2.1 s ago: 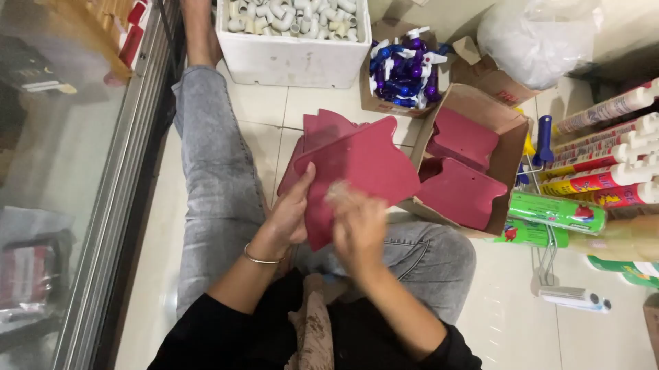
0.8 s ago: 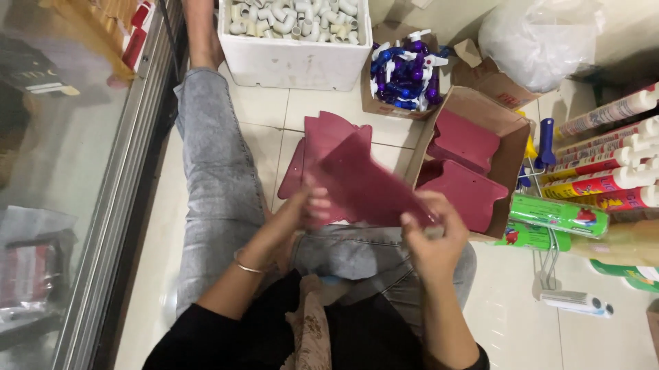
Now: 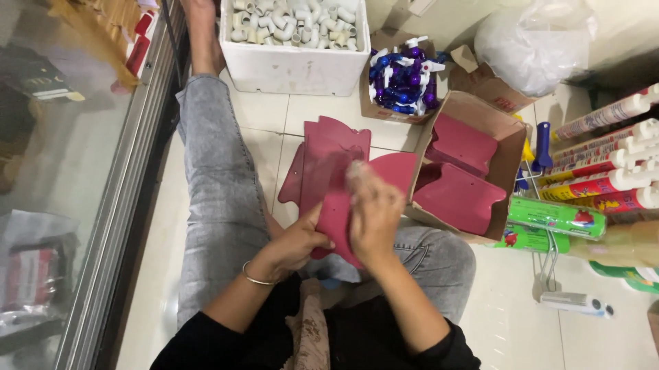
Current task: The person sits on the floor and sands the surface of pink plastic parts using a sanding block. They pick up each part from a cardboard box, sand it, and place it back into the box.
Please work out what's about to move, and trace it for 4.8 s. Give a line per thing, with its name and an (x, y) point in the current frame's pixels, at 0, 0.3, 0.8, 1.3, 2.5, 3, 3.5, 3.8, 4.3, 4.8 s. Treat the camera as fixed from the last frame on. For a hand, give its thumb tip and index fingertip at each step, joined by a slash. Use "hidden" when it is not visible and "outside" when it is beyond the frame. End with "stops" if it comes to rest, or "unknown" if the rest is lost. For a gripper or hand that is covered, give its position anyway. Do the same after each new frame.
beige sanding pad: (357, 175) (352, 177) (405, 163) (375, 176) (378, 206) (383, 228) (501, 174) (481, 174) hidden hidden
pink plastic scraper: (362, 203) (365, 201) (363, 211) (351, 183) (325, 156) (362, 183) (499, 143) (467, 137) (461, 140) (454, 137)
left hand: (336, 252)/(342, 202) (341, 251)/(349, 204) (340, 252)/(348, 207) (332, 236)/(336, 197) (293, 172)/(303, 155) (358, 206)/(387, 192) (310, 205)/(307, 180) (309, 208)/(303, 184) (310, 206)/(305, 185) (307, 204)/(295, 191)
right hand: (354, 197)/(352, 176) (348, 194)/(344, 174) (399, 170)/(404, 149) (369, 192)/(370, 184) (380, 219)/(370, 207) (394, 209)/(385, 214) (513, 151)/(511, 161) (483, 146)/(491, 168) (461, 170)/(469, 174) (456, 143)/(457, 142)

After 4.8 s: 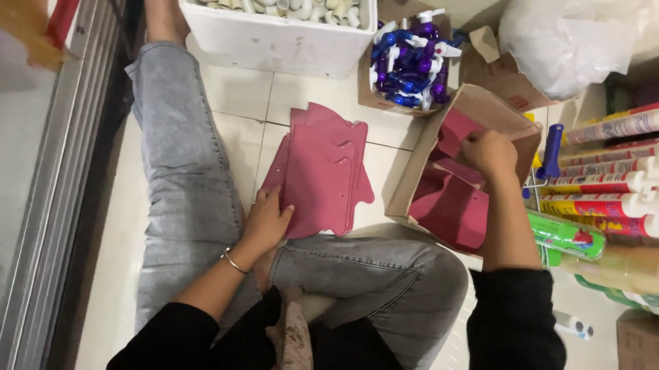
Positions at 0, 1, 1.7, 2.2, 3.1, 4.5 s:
beige sanding pad: hidden (347, 216) (311, 221) (303, 240) (366, 218) (334, 264)
pink plastic scraper: (315, 188) (312, 187) (344, 207) (354, 226) (341, 236) (342, 180)
left hand: (291, 206)/(278, 187) (292, 202)/(266, 169) (325, 243)/(330, 213) (313, 258)/(323, 243) (315, 264)/(327, 245) (275, 198)/(301, 182)
right hand: (464, 145)/(465, 143) (339, 207)/(343, 199) (298, 238)/(293, 210) (285, 245)/(282, 238) (364, 227)/(364, 218) (323, 268)/(314, 262)

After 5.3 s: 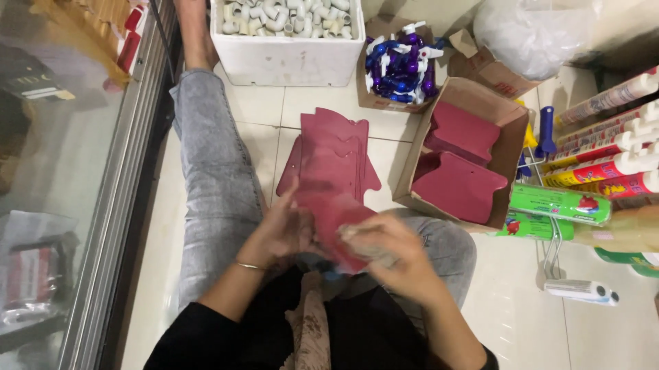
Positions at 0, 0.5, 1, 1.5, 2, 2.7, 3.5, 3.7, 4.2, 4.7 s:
beige sanding pad: (366, 245) (349, 186) (388, 165) (399, 159) (382, 175) (332, 183) (359, 181) (343, 196) (344, 208) (411, 196)
pink plastic scraper: (338, 224) (359, 201) (356, 206) (357, 216) (355, 218) (370, 200) (344, 178) (345, 175) (322, 157) (312, 160)
left hand: (291, 167)/(319, 224) (340, 248)/(349, 193) (342, 250)/(352, 204) (335, 257)/(346, 220) (350, 256)/(358, 215) (345, 252)/(349, 199) (307, 175)/(344, 177) (312, 180)/(340, 176) (283, 164)/(309, 152) (270, 163)/(290, 154)
right hand: (354, 263)/(349, 242) (340, 213)/(345, 177) (375, 183)/(388, 151) (403, 166)/(404, 141) (380, 177)/(396, 142) (329, 209)/(327, 177) (358, 201)/(357, 172) (337, 215)/(335, 192) (347, 227)/(334, 206) (411, 203)/(410, 188)

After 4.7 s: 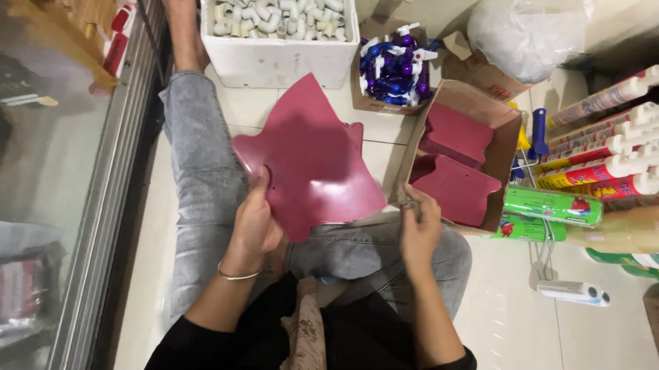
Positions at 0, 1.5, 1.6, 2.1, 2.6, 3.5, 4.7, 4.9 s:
beige sanding pad: (407, 199) (453, 154) (461, 153) (440, 152) (413, 151) (357, 195) (315, 185) (301, 201)
pink plastic scraper: (307, 164) (463, 127) (460, 127) (459, 131) stops
pink plastic scraper: (315, 183) (315, 183) (315, 183) (321, 182) (321, 183) (316, 187) (348, 217) (348, 209)
left hand: (264, 168)/(284, 158) (284, 184)/(283, 178) (287, 184)/(285, 178) (291, 186)/(289, 181) (299, 193)/(289, 189) (300, 190)/(265, 162) (321, 228)/(322, 197) (324, 228)/(332, 211)
right hand: (406, 207)/(405, 191) (447, 132)/(450, 144) (466, 155)/(465, 154) (458, 161)/(458, 159) (410, 144)/(404, 137) (347, 199)/(346, 188) (318, 198)/(305, 188) (302, 216)/(288, 210)

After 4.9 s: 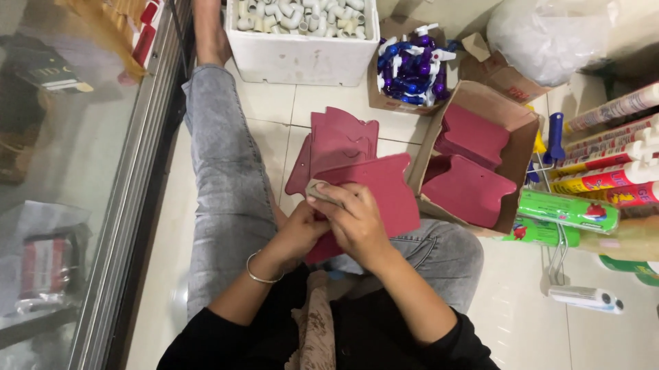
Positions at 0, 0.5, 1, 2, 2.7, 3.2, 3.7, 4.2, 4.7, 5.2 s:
beige sanding pad: (323, 192) (433, 174) (316, 200) (435, 176) (349, 250) (341, 181) (370, 160) (363, 168) (320, 187) (348, 187)
pink plastic scraper: (366, 203) (351, 197) (348, 169) (345, 177) (334, 208) (363, 184) (357, 205) (362, 199) (359, 194) (341, 174)
left hand: (342, 221)/(350, 205) (330, 215)/(328, 199) (305, 169)/(337, 179) (293, 169)/(304, 160) (310, 190)/(317, 191) (318, 158)/(340, 165) (321, 194)/(344, 206) (322, 179)/(338, 184) (300, 166)/(345, 172) (294, 148)/(342, 154)
right hand: (323, 207)/(310, 201) (435, 166)/(438, 151) (306, 229)/(303, 204) (440, 175)/(441, 155) (353, 268)/(332, 250) (332, 207)/(330, 174) (364, 179)/(361, 150) (354, 191)/(361, 158) (320, 212)/(305, 191) (345, 205)/(336, 181)

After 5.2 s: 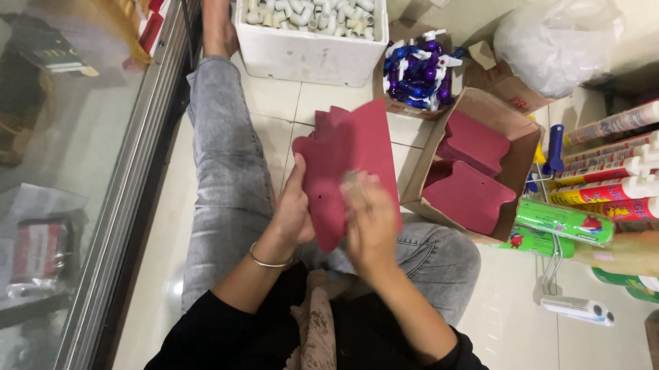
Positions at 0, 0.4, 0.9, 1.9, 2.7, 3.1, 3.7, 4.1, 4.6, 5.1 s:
beige sanding pad: (353, 188) (320, 216) (409, 216) (484, 162) (414, 182) (374, 194) (369, 197) (383, 175) (342, 173) (368, 158)
pink plastic scraper: (347, 175) (342, 160) (314, 158) (493, 137) (476, 139) stops
pink plastic scraper: hidden hidden (350, 170) (350, 170) (339, 169) (338, 173) (333, 172) (334, 206) (348, 206) (350, 210)
left hand: (302, 146)/(349, 155) (281, 147)/(318, 149) (287, 146)/(300, 159) (312, 182)/(309, 174) (312, 189)/(306, 185) (317, 201)/(307, 198) (321, 195)/(304, 190) (328, 207)/(308, 209) (330, 219)/(322, 221) (334, 225)/(319, 234)
right hand: (349, 205)/(341, 181) (324, 235)/(310, 215) (410, 209)/(404, 205) (494, 146)/(493, 153) (472, 160)/(472, 161) (373, 181)/(376, 178) (366, 187)/(368, 183) (383, 162)/(375, 163) (343, 184)/(343, 151) (368, 165)/(368, 141)

